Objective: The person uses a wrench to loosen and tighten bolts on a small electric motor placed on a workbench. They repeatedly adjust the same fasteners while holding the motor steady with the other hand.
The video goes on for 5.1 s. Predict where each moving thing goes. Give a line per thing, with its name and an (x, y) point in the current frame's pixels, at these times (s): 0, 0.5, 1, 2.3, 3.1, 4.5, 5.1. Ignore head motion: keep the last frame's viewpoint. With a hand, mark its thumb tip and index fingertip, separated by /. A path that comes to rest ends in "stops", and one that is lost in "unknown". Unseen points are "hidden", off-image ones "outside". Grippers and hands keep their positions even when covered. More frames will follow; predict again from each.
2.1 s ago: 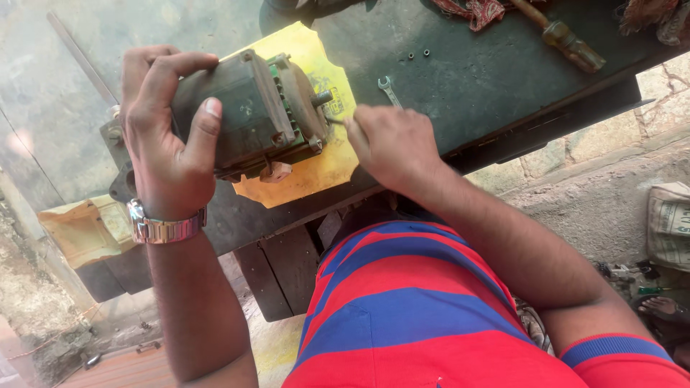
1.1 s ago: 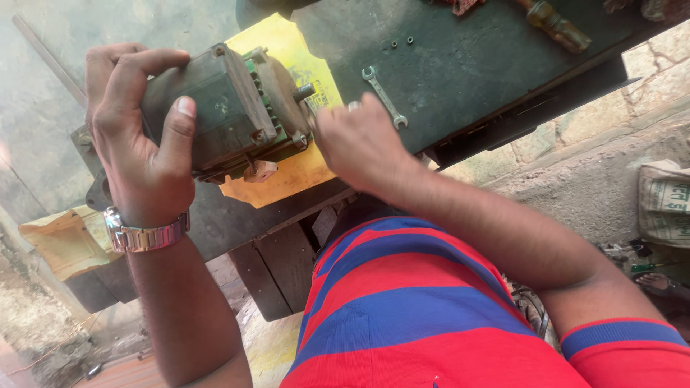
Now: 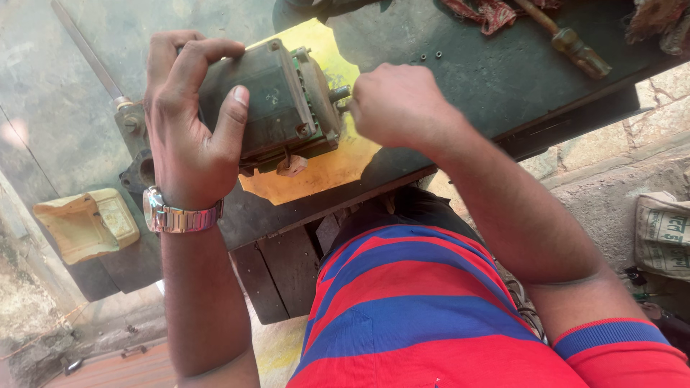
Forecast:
small steel open-ended wrench: (345, 108) hidden hidden (347, 116) (347, 107) (355, 150) hidden
left hand: (240, 98)/(233, 61) (242, 97)/(235, 62) (239, 97)/(233, 60) (241, 103)/(233, 73) (240, 104)/(233, 71) (234, 107)/(231, 70) (235, 111)/(233, 74)
right hand: (361, 100)/(379, 116) (363, 94)/(382, 111) (352, 122)/(367, 134) (354, 130)/(369, 137) (354, 100)/(375, 109) (361, 157)/(375, 159) (371, 118)/(372, 104)

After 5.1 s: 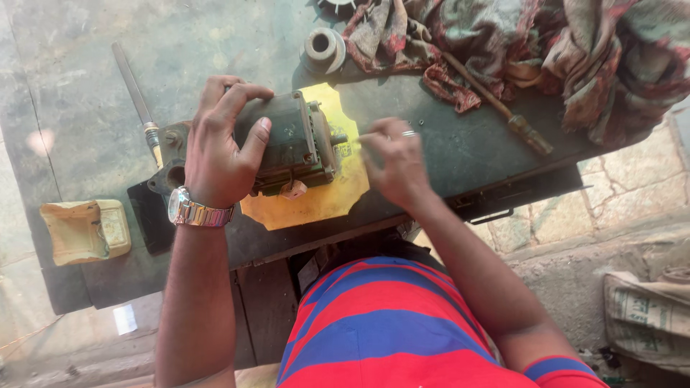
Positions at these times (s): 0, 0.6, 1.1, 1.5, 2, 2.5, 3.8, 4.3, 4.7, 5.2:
right hand: (364, 154)/(366, 143) (343, 154)/(343, 142) (343, 151)/(339, 138) (341, 154)/(338, 141) (343, 155)/(340, 143) (343, 156)/(342, 137) (338, 153)/(339, 143) (348, 137)/(349, 136) (341, 149)/(342, 141) (338, 153)/(340, 131)

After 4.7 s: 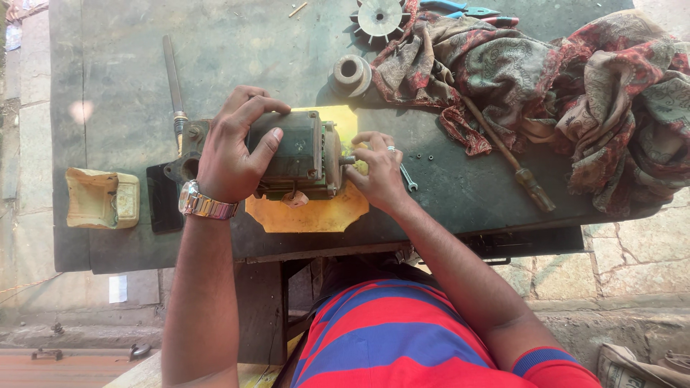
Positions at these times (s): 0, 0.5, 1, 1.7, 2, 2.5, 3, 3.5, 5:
left hand: (276, 135)/(284, 112) (281, 133)/(285, 116) (277, 133)/(277, 115) (272, 136)/(273, 119) (272, 136)/(273, 119) (273, 138)/(274, 121) (272, 138)/(272, 121) (273, 137)/(273, 120) (264, 149)/(261, 129)
right hand: (350, 171)/(353, 163) (347, 173)/(352, 153) (347, 173)/(346, 163) (339, 176)/(339, 163) (340, 176)/(342, 160) (340, 175)/(340, 161) (340, 176)/(336, 159) (340, 176)/(335, 162) (338, 184)/(326, 168)

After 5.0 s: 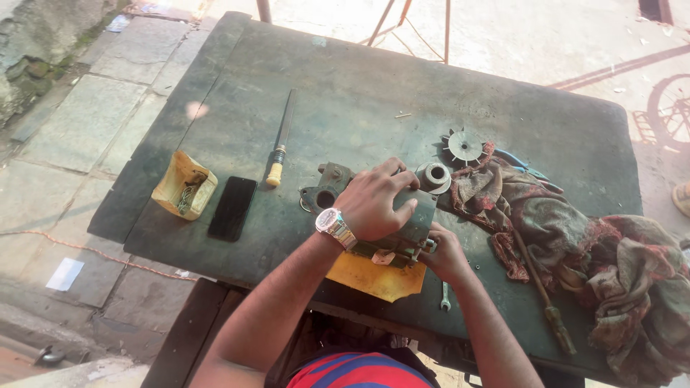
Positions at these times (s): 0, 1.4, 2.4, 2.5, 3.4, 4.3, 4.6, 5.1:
small steel open-ended wrench: hidden (459, 269) (460, 268) (463, 268) (435, 230) (427, 230) (427, 231) (439, 236)
right hand: (412, 254)/(408, 237) (482, 276)/(488, 279) (468, 285)/(467, 283) (473, 287)/(471, 285) (442, 222)/(450, 205) (434, 216)/(438, 199) (433, 217)/(437, 199) (437, 234)/(446, 226)

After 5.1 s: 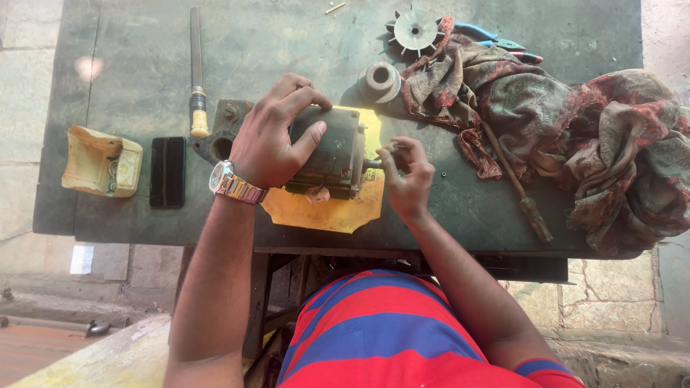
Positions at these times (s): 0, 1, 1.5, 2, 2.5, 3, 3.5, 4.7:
small steel open-ended wrench: (386, 152) (376, 186) (385, 164) (378, 134) (375, 133) (372, 137) (374, 179) (374, 140)
right hand: (382, 151)/(391, 139) (387, 202)/(391, 199) (398, 144)/(400, 142) (376, 128)/(377, 116) (371, 131)/(376, 116) (370, 132)/(369, 122) (385, 175)/(383, 169) (374, 129)/(371, 115)

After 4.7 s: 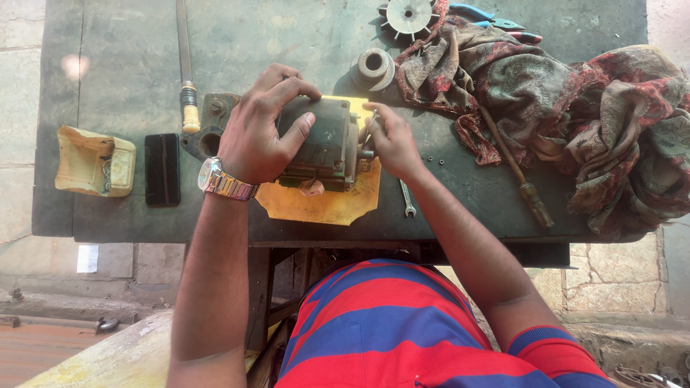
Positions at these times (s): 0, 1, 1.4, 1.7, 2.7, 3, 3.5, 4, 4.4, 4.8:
small steel open-ended wrench: (369, 131) (362, 175) (404, 191) (380, 139) (363, 122) (369, 130) (367, 153) (369, 179) (379, 134) (367, 128)
right hand: (368, 120)/(365, 106) (374, 204)/(366, 195) (390, 180)/(385, 179) (384, 121)/(379, 109) (358, 115)/(360, 112) (369, 121)/(368, 121) (373, 144)/(374, 143) (377, 191)/(376, 182) (378, 118)/(373, 99) (365, 107)/(360, 110)

